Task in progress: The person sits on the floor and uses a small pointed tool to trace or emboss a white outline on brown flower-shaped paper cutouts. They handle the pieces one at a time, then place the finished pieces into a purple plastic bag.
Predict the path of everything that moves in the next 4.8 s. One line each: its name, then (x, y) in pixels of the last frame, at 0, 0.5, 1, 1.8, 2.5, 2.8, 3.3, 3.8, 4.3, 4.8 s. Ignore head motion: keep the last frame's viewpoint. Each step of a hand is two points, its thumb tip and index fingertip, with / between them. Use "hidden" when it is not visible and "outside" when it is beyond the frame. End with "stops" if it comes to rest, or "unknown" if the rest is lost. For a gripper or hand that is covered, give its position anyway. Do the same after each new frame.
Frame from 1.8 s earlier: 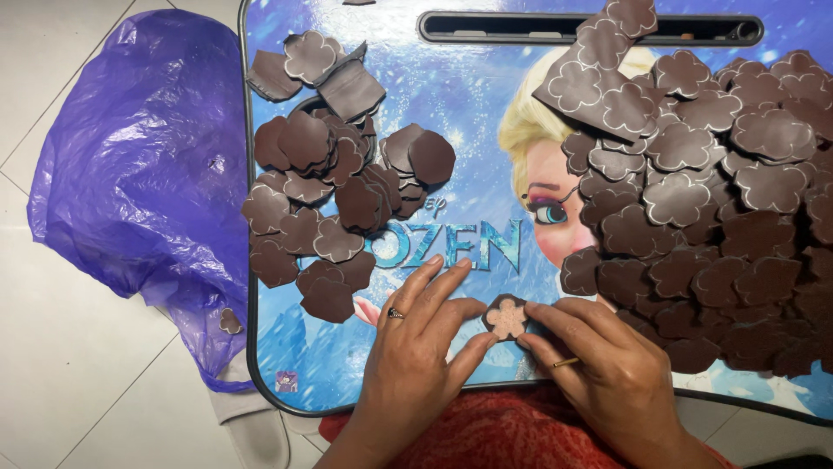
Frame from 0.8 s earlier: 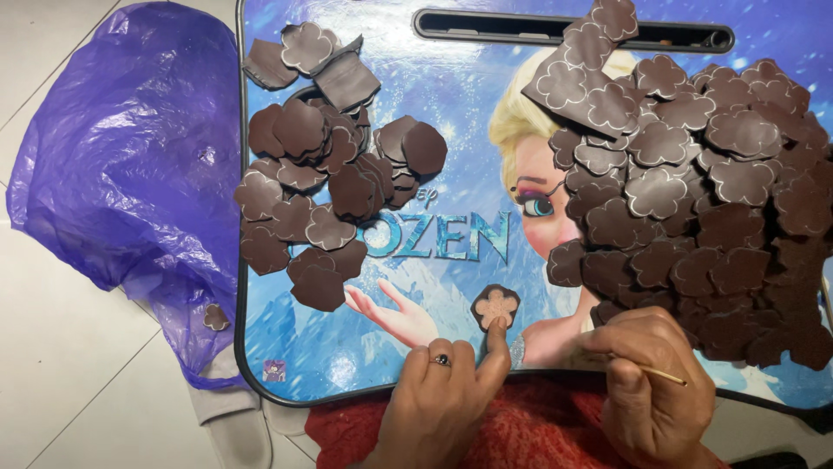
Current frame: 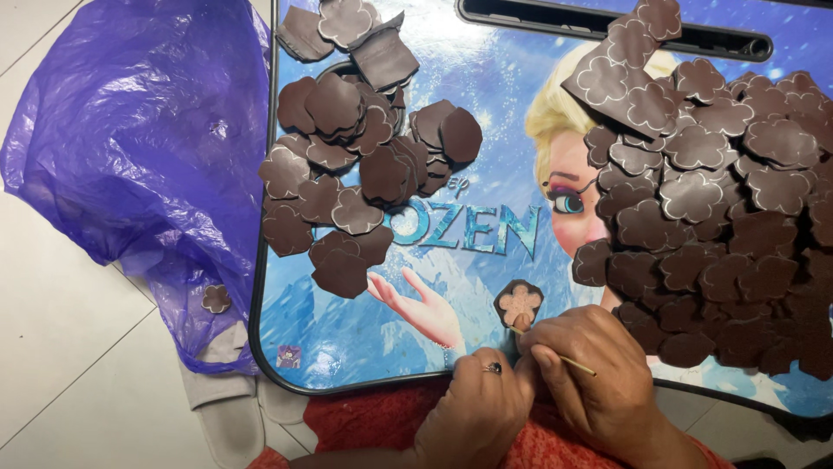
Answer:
thin pointed tracing tool: (554, 352) (550, 342) (549, 339) (551, 339) (542, 316) (533, 323) (546, 314) (562, 302) (575, 312) (588, 322)
left hand: (513, 378)/(502, 353) (514, 376)/(497, 359) (509, 372)/(500, 343) (502, 372)/(492, 352) (508, 367)/(501, 325) (505, 377)/(497, 339) (507, 355)/(500, 320) (506, 345)/(508, 302) (509, 349)/(522, 299) (516, 333)/(529, 288)
right hand: (534, 343)/(535, 336) (524, 331)/(524, 327) (521, 324)/(521, 319) (524, 323)/(524, 319) (520, 301)/(519, 296) (511, 310)/(510, 304) (526, 300)/(524, 296) (543, 287)/(539, 286) (558, 300)/(557, 300) (570, 310)/(572, 308)

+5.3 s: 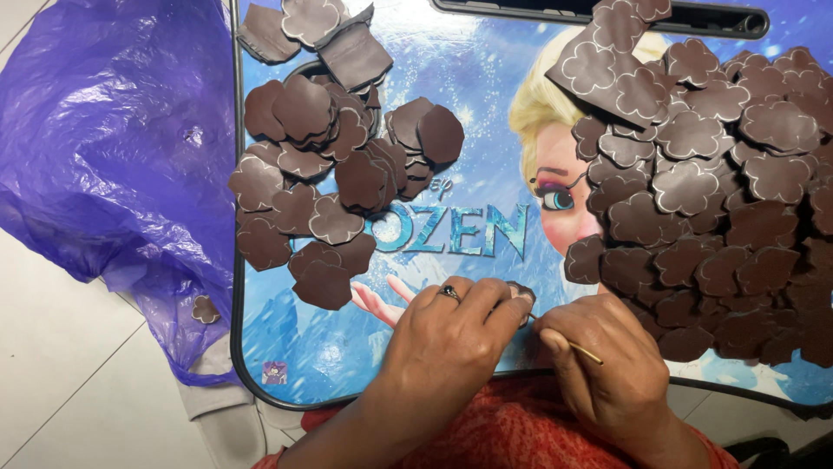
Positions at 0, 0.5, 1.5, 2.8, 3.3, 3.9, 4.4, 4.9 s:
thin pointed tracing tool: (566, 340) (563, 355) (562, 357) (587, 325) (616, 342) outside (556, 382) (544, 368)
tan flower template: (515, 296) (514, 307) (514, 307) (521, 313) (550, 322) (562, 330) (542, 312) (530, 296)
brown paper cutout: (518, 292) (520, 299) (520, 300) (519, 305) (530, 315) (771, 244) stops
brown paper cutout: (440, 134) (440, 134) (440, 134) (440, 134) (440, 134) (440, 134) (440, 134) (456, 129)
left hand: (500, 330)/(522, 299) (503, 326)/(519, 310) (499, 328)/(518, 310) (516, 340)/(512, 290) (553, 329)/(543, 309) (562, 341)/(544, 297) (490, 287)/(490, 243) (494, 138)/(490, 83)
right hand: (544, 325)/(547, 324) (539, 343)/(542, 341) (538, 343)/(539, 338) (590, 318)/(575, 297) (586, 335)/(593, 313) (815, 314)/outside (565, 333)/(556, 308) (556, 331)/(543, 298)

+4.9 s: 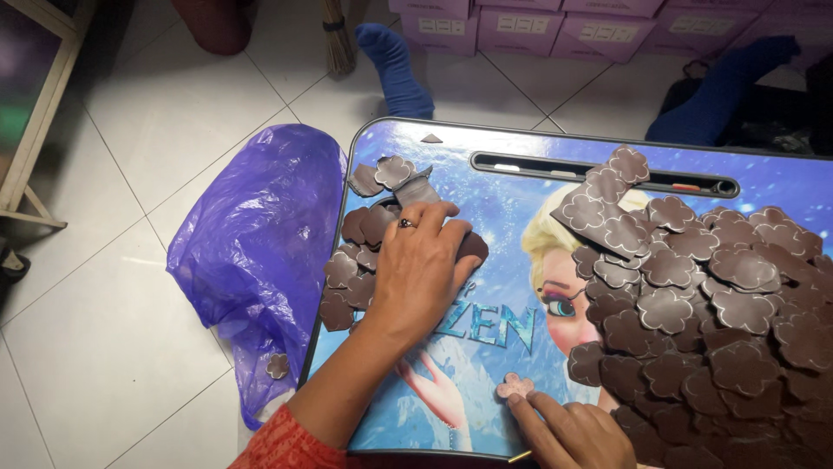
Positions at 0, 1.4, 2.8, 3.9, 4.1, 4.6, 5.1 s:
thin pointed tracing tool: (521, 456) hidden (580, 394) (510, 388) (508, 389) (516, 393) (528, 421)
tan flower template: (514, 388) (500, 381) (521, 362) (474, 376) (471, 376) (474, 377) (483, 377)
brown paper cutout: (470, 249) (494, 385) (491, 385) (480, 377) (481, 377) (482, 377) (489, 377)
left hand: (475, 262)/(471, 229) (485, 412)/(475, 364) (474, 419)/(470, 359) (463, 396)/(458, 356) (461, 383)/(452, 347) (467, 383)/(454, 350) (473, 385)/(465, 362)
right hand: (537, 426)/(522, 391) (516, 382)/(518, 363) (540, 364)/(543, 348) (487, 376)/(490, 360) (486, 377)/(487, 360) (494, 381)/(497, 359) (509, 399)/(506, 374)

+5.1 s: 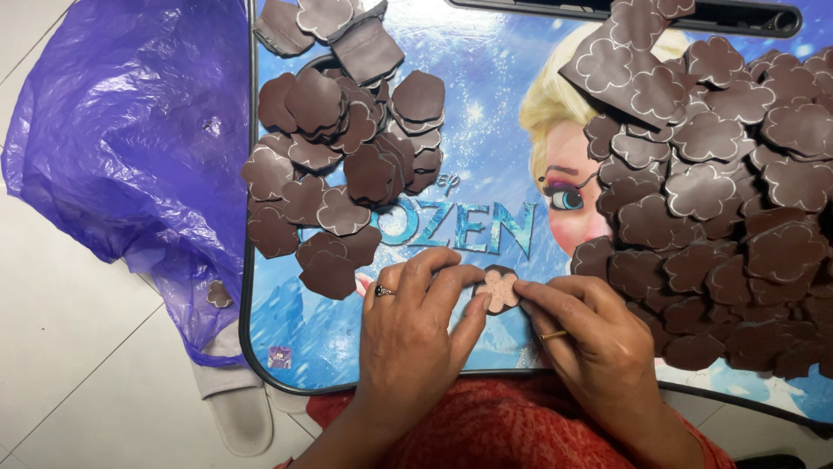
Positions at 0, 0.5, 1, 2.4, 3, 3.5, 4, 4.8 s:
thin pointed tracing tool: (553, 335) (555, 329) (553, 328) (549, 325) (551, 323) (560, 317) (550, 321) (550, 319)
left hand: (485, 301)/(473, 275) (481, 300)/(474, 274) (483, 301)/(472, 270) (487, 309)/(483, 272) (494, 317)/(483, 274) (498, 325)/(481, 272) (494, 320)/(482, 270) (512, 336)/(501, 280)

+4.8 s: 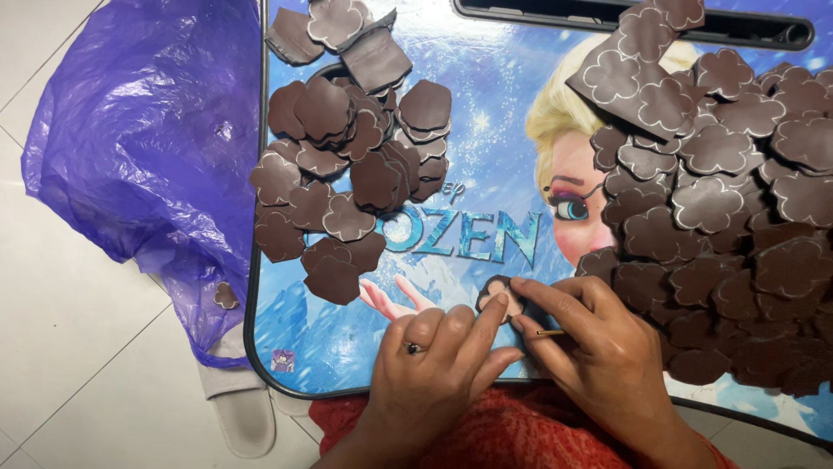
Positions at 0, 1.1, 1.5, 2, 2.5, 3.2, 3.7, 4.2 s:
thin pointed tracing tool: (551, 332) (506, 353) (505, 352) (499, 335) (491, 333) (514, 317) (530, 325) (544, 323)
tan flower template: (500, 298) (484, 303) (480, 302) (479, 300) (481, 297) (474, 299) (480, 301) (487, 301)
brown paper cutout: (497, 294) (482, 300) (479, 300) (477, 297) (479, 295) (472, 297) (478, 298) (486, 297)
left hand: (511, 348)/(501, 292) (471, 369)/(458, 369) (468, 368)/(459, 359) (471, 364)/(461, 333) (470, 364)/(455, 350) (475, 351)/(465, 308) (478, 351)/(470, 307) (488, 358)/(487, 306)
right hand: (520, 324)/(521, 281) (483, 338)/(480, 335) (482, 334)/(483, 333) (473, 313)/(473, 313) (469, 314)/(471, 317) (488, 297)/(488, 297) (506, 305)/(509, 309) (516, 304)/(519, 306)

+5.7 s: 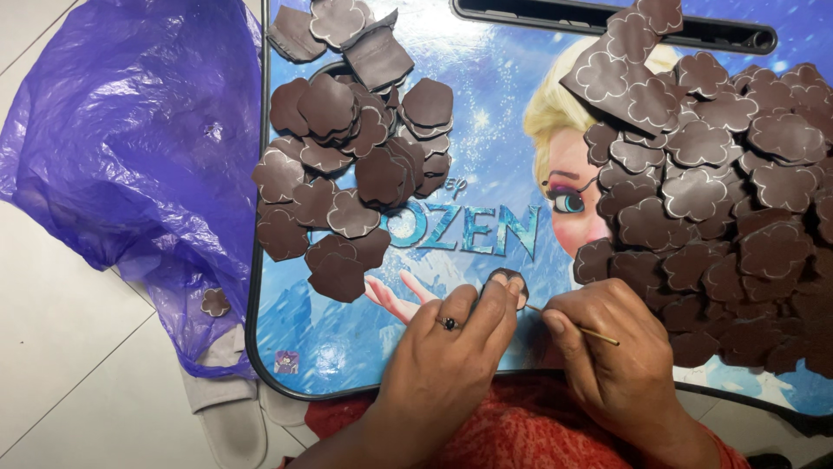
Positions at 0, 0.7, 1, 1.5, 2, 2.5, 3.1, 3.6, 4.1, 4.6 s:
thin pointed tracing tool: (573, 327) (626, 354) (563, 334) (550, 343) (546, 340) (539, 346) (561, 334) (578, 317) (642, 344) (625, 330)
tan flower template: (509, 290) (510, 293) (508, 294) (504, 295) (499, 296) (499, 295) (502, 294) (510, 294) (522, 294) (556, 310)
brown paper cutout: (508, 287) (511, 290) (509, 292) (505, 292) (500, 293) (500, 292) (503, 291) (511, 292) (528, 292) (600, 311)
left hand: (492, 336)/(510, 282) (503, 315)/(514, 286) (493, 310)/(508, 291) (490, 308)/(505, 291) (481, 307)/(503, 290) (482, 307)/(503, 290) (479, 306)/(504, 289) (490, 307)/(515, 287) (522, 309)/(524, 271) (570, 322)/(553, 304)
right hand: (548, 310)/(552, 313) (595, 320)/(589, 324) (542, 319)/(544, 321) (520, 326)/(524, 327) (516, 322)/(519, 320) (518, 332)/(521, 331) (541, 314)/(543, 317) (554, 296)/(558, 303) (624, 320)/(609, 327) (595, 326)/(611, 294)

